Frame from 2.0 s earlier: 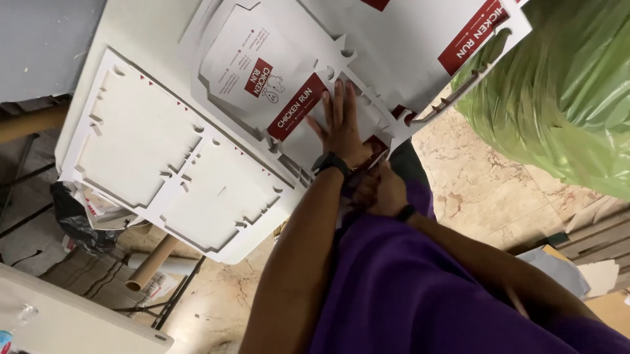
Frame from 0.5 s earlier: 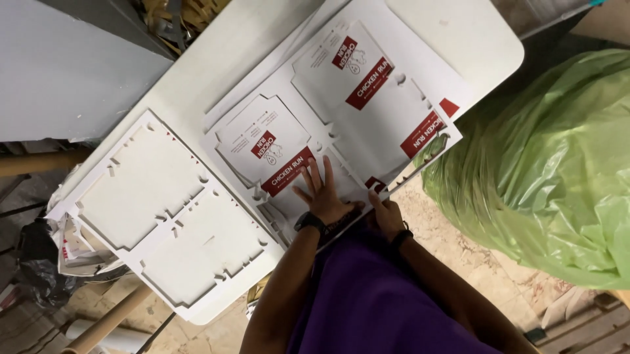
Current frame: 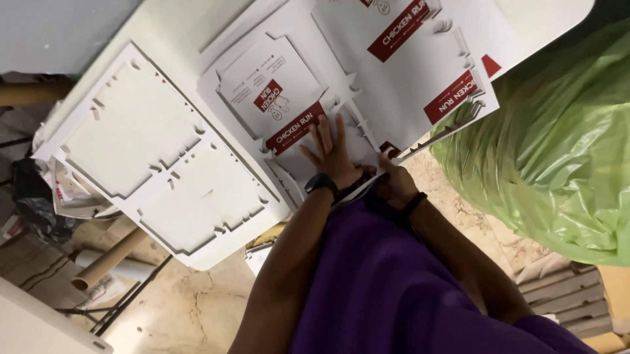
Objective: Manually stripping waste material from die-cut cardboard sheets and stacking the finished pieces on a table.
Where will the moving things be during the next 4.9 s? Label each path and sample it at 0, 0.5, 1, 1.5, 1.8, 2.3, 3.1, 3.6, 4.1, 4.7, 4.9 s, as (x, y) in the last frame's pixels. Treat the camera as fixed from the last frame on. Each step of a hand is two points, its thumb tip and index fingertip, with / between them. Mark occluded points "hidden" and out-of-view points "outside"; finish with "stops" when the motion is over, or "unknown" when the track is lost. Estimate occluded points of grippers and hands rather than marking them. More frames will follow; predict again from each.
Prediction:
white cardboard waste frame bundle: (345, 103) (348, 99) (352, 99) (349, 89) (346, 96) (345, 98) (344, 101) (343, 96) (346, 91) (350, 92) (354, 90)
left hand: (360, 169)/(338, 115) (368, 167)/(337, 114) (364, 167)/(338, 112) (364, 167)/(338, 114) (380, 164)/(340, 113) (281, 150)/(257, 115) (261, 157)/(256, 133) (268, 154)/(263, 133) (266, 164)/(261, 139) (272, 167)/(264, 133) (288, 169)/(279, 126)
right hand: (382, 153)/(378, 171) (379, 158)/(384, 178) (365, 168)/(380, 168) (380, 164)/(385, 162) (375, 153)/(381, 154) (384, 154)/(387, 179) (387, 155)/(388, 177) (389, 152)/(390, 181) (456, 83)/(461, 61) (450, 34)/(434, 14) (447, 33)/(431, 12)

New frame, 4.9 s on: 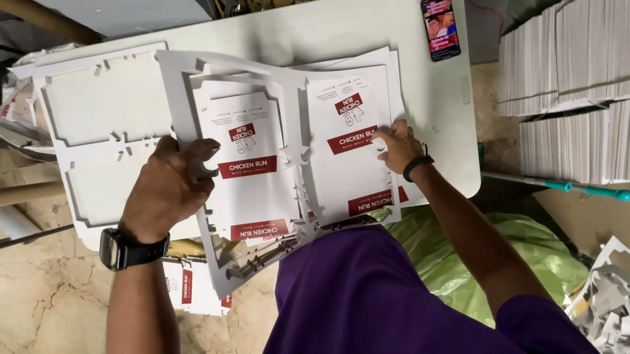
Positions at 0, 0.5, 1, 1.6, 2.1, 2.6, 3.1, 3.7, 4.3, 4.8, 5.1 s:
white cardboard waste frame bundle: (292, 157) (294, 161) (299, 167) (309, 167) (214, 163) (86, 157) (82, 149) (94, 145) (115, 145) (128, 140) (127, 141)
left hand: (205, 181)/(217, 148) (193, 193)/(205, 155) (203, 204)/(205, 175) (220, 196)/(215, 191) (133, 261)/(135, 235) (72, 269)/(61, 248) (72, 250)/(59, 232) (91, 242)/(81, 226) (119, 237)/(108, 225) (149, 218)/(130, 217) (146, 217)/(127, 217)
right hand: (379, 157)/(374, 139) (385, 159)/(380, 137) (401, 146)/(385, 127) (405, 128)/(389, 118) (323, 59)/(293, 50) (114, 45)/(101, 57) (111, 54)/(101, 65) (114, 43)/(105, 63) (125, 48)/(114, 60) (131, 42)/(118, 57) (135, 44)/(117, 59)

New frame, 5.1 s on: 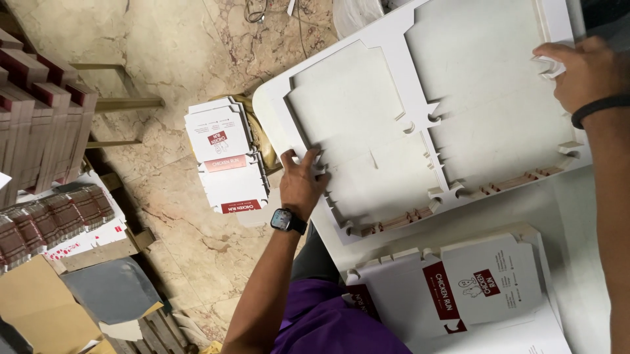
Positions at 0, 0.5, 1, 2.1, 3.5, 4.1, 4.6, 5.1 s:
white cardboard waste frame bundle: (421, 118) (421, 121) (431, 129) stops
stack of Chicken Run box blanks: (442, 293) (442, 293) (442, 293) outside (221, 153) (229, 157) stops
batch of printed die-cut sheets: (482, 342) (482, 342) (482, 342) (482, 342) (482, 342) (467, 331) (476, 340) (466, 329)
left hand: (326, 176)/(316, 147) (321, 175)/(318, 151) (392, 270)/(399, 249) outside (202, 204)/(194, 197) (349, 279)/(347, 266) (355, 282)/(360, 265) (347, 274)/(352, 260)
right hand: (565, 76)/(540, 51) (552, 97)/(585, 39) outside outside outside outside outside outside

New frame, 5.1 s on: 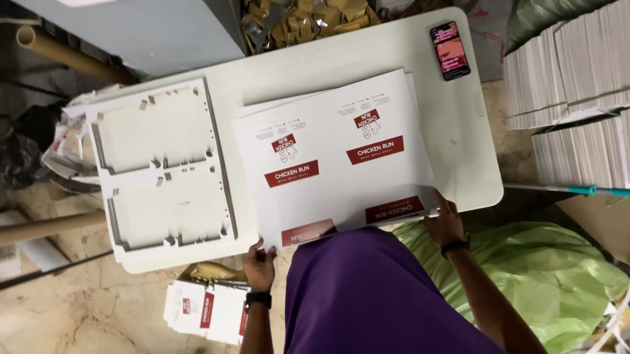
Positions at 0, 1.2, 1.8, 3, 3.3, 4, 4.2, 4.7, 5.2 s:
left hand: (272, 247)/(263, 240) (267, 243)/(259, 232) (261, 240)/(252, 229) (265, 227)/(254, 224) (265, 225)/(254, 224) (260, 226)/(251, 222) (271, 221)/(256, 221) (264, 222)/(253, 223) (275, 210)/(271, 205)
right hand: (427, 218)/(436, 189) (427, 215)/(427, 199) (427, 217)/(429, 198) (419, 221)/(428, 199) (420, 215)/(426, 197) (417, 213)/(428, 196) (418, 213)/(429, 197) (413, 215)/(429, 199) (425, 208)/(432, 198)

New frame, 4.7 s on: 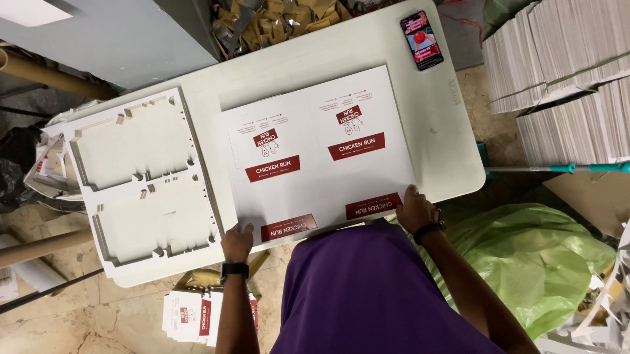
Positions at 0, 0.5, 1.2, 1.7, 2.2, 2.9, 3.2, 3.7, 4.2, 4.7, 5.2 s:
batch of printed die-cut sheets: (315, 157) (315, 157) (332, 170) (325, 171) (307, 171) stops
left hand: (251, 225)/(241, 227) (254, 213)/(252, 208) (280, 234)/(279, 238) (269, 232)/(259, 234) (329, 247)/(322, 239) (355, 221)/(351, 229) (354, 226)/(350, 234) (357, 230)/(354, 234) (360, 230)/(362, 236) (333, 226)/(335, 232) (340, 233)/(341, 236)
right hand: (398, 207)/(413, 190) (409, 199)/(416, 188) (410, 166)/(416, 162) (400, 178)/(413, 167) (369, 189)/(387, 186) (365, 222)/(344, 180) (365, 224)/(335, 183) (366, 210)/(331, 181) (369, 225)/(335, 181) (340, 226)/(325, 180) (347, 222)/(327, 180)

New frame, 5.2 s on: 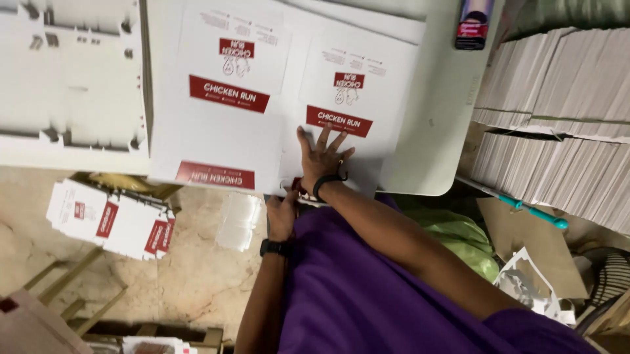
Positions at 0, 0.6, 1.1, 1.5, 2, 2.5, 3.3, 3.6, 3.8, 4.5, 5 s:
left hand: (295, 193)/(294, 196) (307, 192)/(294, 209) (349, 196)/(385, 152) (349, 198)/(382, 149) (348, 193)/(382, 151) (349, 193)/(385, 151) (347, 167)/(380, 146) (348, 165)/(378, 140) (371, 150)/(399, 137) (440, 182)/(454, 166) (320, 156)/(324, 140)
right hand: (306, 183)/(302, 129) (380, 198)/(376, 208) (376, 196)/(357, 206) (363, 199)/(341, 210) (361, 200)/(342, 212) (366, 196)/(351, 209) (356, 177)/(354, 193) (345, 179)/(349, 200) (353, 180)/(353, 204) (376, 105)/(401, 94) (382, 89)/(393, 92)

